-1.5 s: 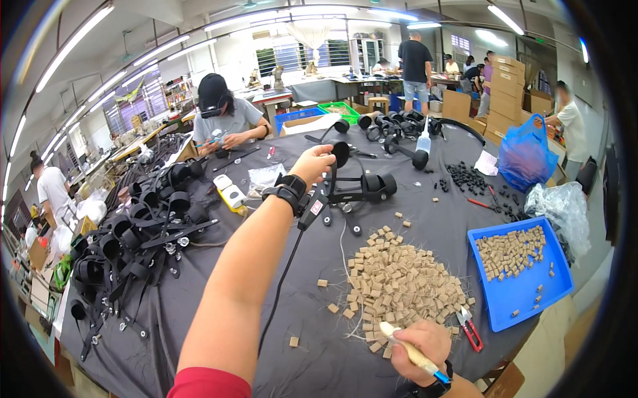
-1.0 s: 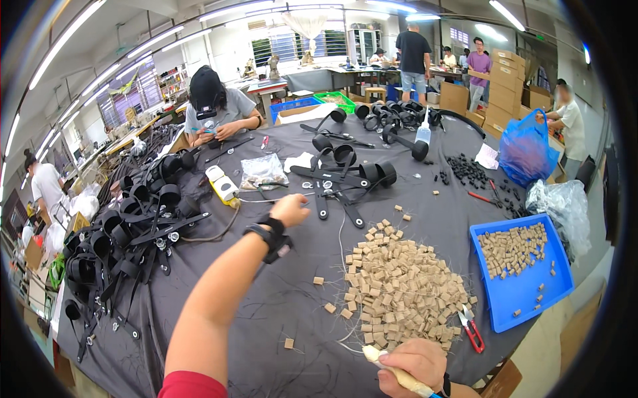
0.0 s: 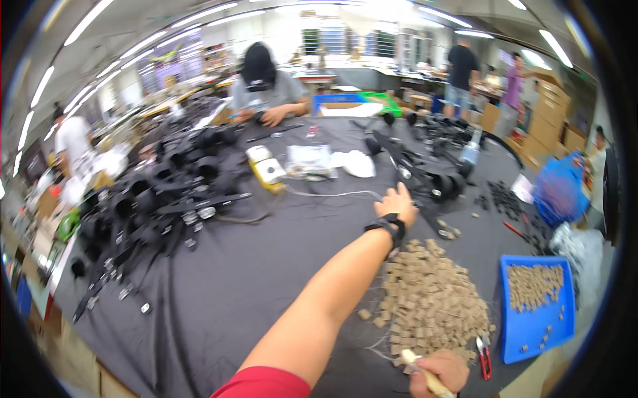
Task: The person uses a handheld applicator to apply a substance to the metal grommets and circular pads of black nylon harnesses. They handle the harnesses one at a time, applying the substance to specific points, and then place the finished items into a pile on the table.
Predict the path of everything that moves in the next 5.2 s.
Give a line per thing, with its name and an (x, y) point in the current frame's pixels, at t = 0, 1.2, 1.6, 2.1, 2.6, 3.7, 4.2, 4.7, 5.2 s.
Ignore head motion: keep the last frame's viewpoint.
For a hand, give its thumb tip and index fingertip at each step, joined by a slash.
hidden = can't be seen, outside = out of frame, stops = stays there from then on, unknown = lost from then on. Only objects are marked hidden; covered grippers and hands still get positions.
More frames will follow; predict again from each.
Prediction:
cream applicator pen with blue end: (427, 376) (459, 341) (463, 347) (452, 348) (459, 347) (368, 352) (381, 351) (378, 361) (362, 378)
black strap harness with cup: hidden (200, 220) (216, 319) (215, 315) (292, 371) (288, 344) stops
bunch of black strap harnesses: (191, 201) (178, 206) (198, 272) stops
left hand: (414, 210)/(397, 183) (191, 224)/(197, 214) (184, 336)/(202, 319) (220, 277)/(193, 248) (297, 331)/(282, 277) (307, 375)/(303, 370) (313, 379)/(321, 373) (314, 367)/(314, 368) (313, 367)/(313, 369)
right hand: (414, 370)/(421, 364) (450, 330)/(451, 325) (454, 333)/(453, 331) (443, 337)/(442, 333) (448, 333)/(447, 330) (351, 344)/(350, 351) (374, 336)/(367, 347) (368, 348)/(362, 357) (333, 372)/(337, 373)

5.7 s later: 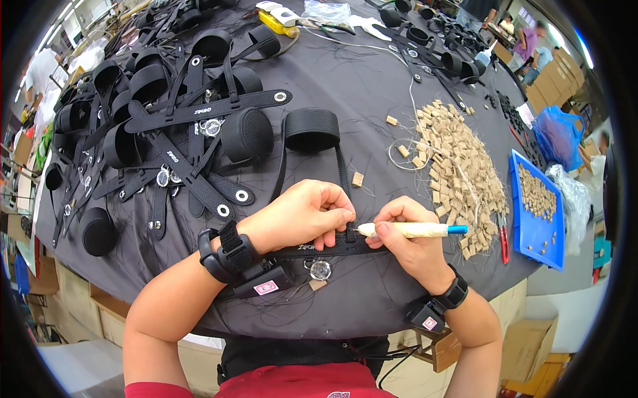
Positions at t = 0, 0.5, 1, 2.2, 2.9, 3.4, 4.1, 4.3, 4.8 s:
cream applicator pen with blue end: (411, 230) (410, 231) (410, 231) (410, 226) (409, 226) (469, 217) (345, 208) (343, 212) (334, 226)
left hand: (351, 215)/(349, 221) (354, 217)/(352, 224) (355, 215)/(353, 223) (297, 265)/(312, 241) (297, 266)/(311, 242) (223, 242)/(230, 232) (273, 245)/(262, 231) (266, 237)/(259, 232) (264, 232)/(260, 228)
right hand: (377, 224)/(377, 224) (372, 227)/(376, 225) (373, 227)/(376, 224) (373, 221)/(376, 221) (372, 223)/(377, 222) (454, 196)/(445, 204) (314, 197)/(314, 207) (309, 202)/(310, 211) (292, 221)/(300, 225)

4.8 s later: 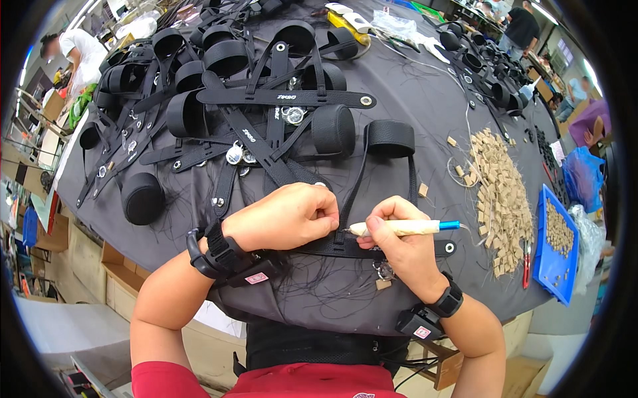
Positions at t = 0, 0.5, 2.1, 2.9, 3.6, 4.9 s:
cream applicator pen with blue end: (404, 228) (402, 229) (401, 229) (400, 230) (399, 229) (547, 192)
black strap harness with cup: (381, 201) (382, 201) (382, 201) (381, 201) (380, 200) (440, 221)
left hand: (333, 225)/(327, 221) (334, 224)/(328, 221) (337, 223)/(329, 220) (338, 222)/(330, 219) (340, 221)/(330, 222) (350, 121)/(388, 101)
right hand: (368, 218)/(371, 223) (364, 223)/(368, 225) (364, 223)/(369, 224) (361, 226)/(366, 225) (361, 226)/(366, 225) (554, 173)/(546, 178)

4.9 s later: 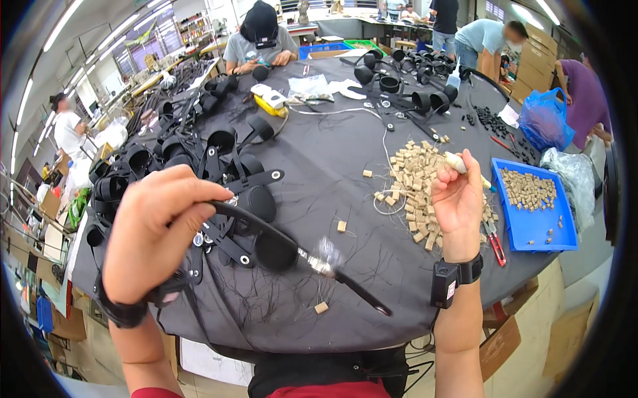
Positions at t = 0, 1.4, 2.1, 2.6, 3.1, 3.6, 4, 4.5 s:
cream applicator pen with blue end: (467, 170) (426, 209) (385, 239) (391, 242) (391, 245) (391, 244) (387, 241) (371, 231)
black strap harness with cup: (291, 251) (320, 272) (312, 277) stops
left hand: (207, 215)/(220, 198) (355, 275)/(337, 261) (335, 267)/(332, 264) (335, 262)/(335, 259) (336, 260)/(336, 257) (330, 262)/(331, 259) (316, 260)/(313, 256) (322, 256)/(320, 252)
right hand: (467, 149)/(459, 159) (415, 196)/(412, 209) (357, 241)/(361, 250) (361, 243)/(365, 252) (359, 248)/(363, 254) (362, 244)/(365, 251) (356, 242)/(361, 247) (342, 235)/(349, 241)

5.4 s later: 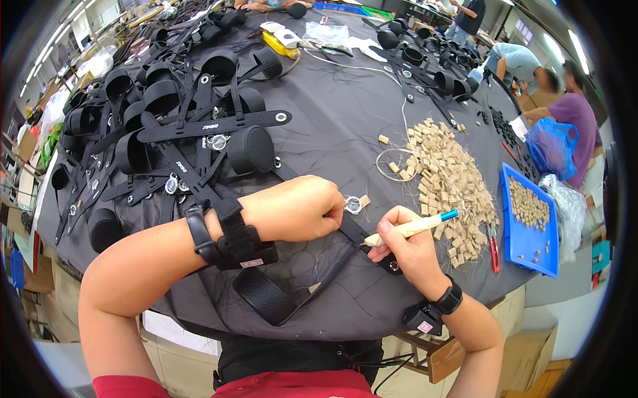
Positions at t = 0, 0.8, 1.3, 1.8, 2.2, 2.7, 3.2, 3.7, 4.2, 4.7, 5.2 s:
cream applicator pen with blue end: (410, 228) (414, 231) (412, 239) (410, 242) (409, 243) (409, 243) (410, 243) (409, 242) (458, 219) (369, 185) (383, 192)
black strap harness with cup: (307, 251) (307, 257) (307, 257) (306, 256) (307, 257) (307, 257) (308, 257) (308, 257) (311, 249) (311, 249) (319, 245)
left hand: (330, 229)/(329, 224) (336, 248)/(332, 239) (347, 240)/(345, 236) (351, 237)/(349, 233) (352, 237)/(350, 235) (352, 235)/(349, 234) (352, 233)/(349, 233) (353, 226)/(352, 225) (259, 243)/(263, 226) (291, 258)/(284, 242) (326, 239)/(297, 222)
right hand: (381, 222)/(380, 229) (384, 224)/(382, 230) (378, 234)/(380, 237) (373, 240)/(377, 239) (371, 242)/(376, 240) unknown

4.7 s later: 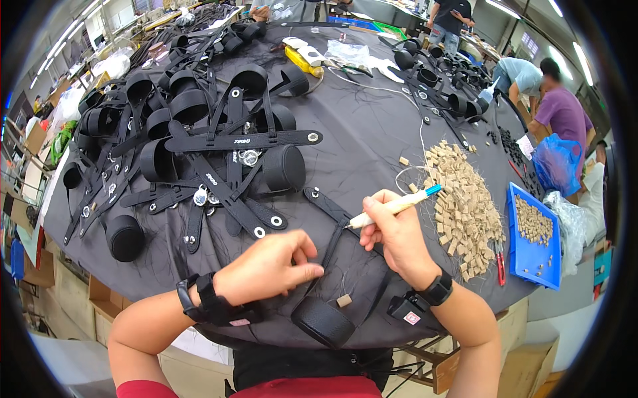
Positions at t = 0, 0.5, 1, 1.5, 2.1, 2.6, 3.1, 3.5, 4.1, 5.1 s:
cream applicator pen with blue end: (395, 205) (406, 212) (425, 210) (412, 207) (419, 211) (399, 226) (400, 224) (397, 227) (396, 227) (486, 190)
black strap harness with cup: (349, 264) (351, 260) (359, 256) (385, 272) (355, 265) (348, 263) (346, 261) (343, 261) (339, 260) (363, 274)
left hand: (319, 272)/(311, 256) (350, 254)/(323, 238) (351, 239)/(340, 232) (344, 234)/(334, 239) (342, 237)/(336, 246) (339, 233)/(332, 232) (338, 225)/(338, 219) (341, 223)/(341, 219) (341, 222)/(341, 218) (339, 260)/(316, 250)
right hand: (367, 199)/(366, 212) (387, 198)/(383, 211) (407, 202)/(397, 217) (391, 199)/(382, 216) (396, 200)/(391, 209) (372, 215)/(372, 225) (370, 214)/(372, 222) (365, 219)/(368, 225) (364, 219)/(368, 224) (486, 171)/(474, 180)

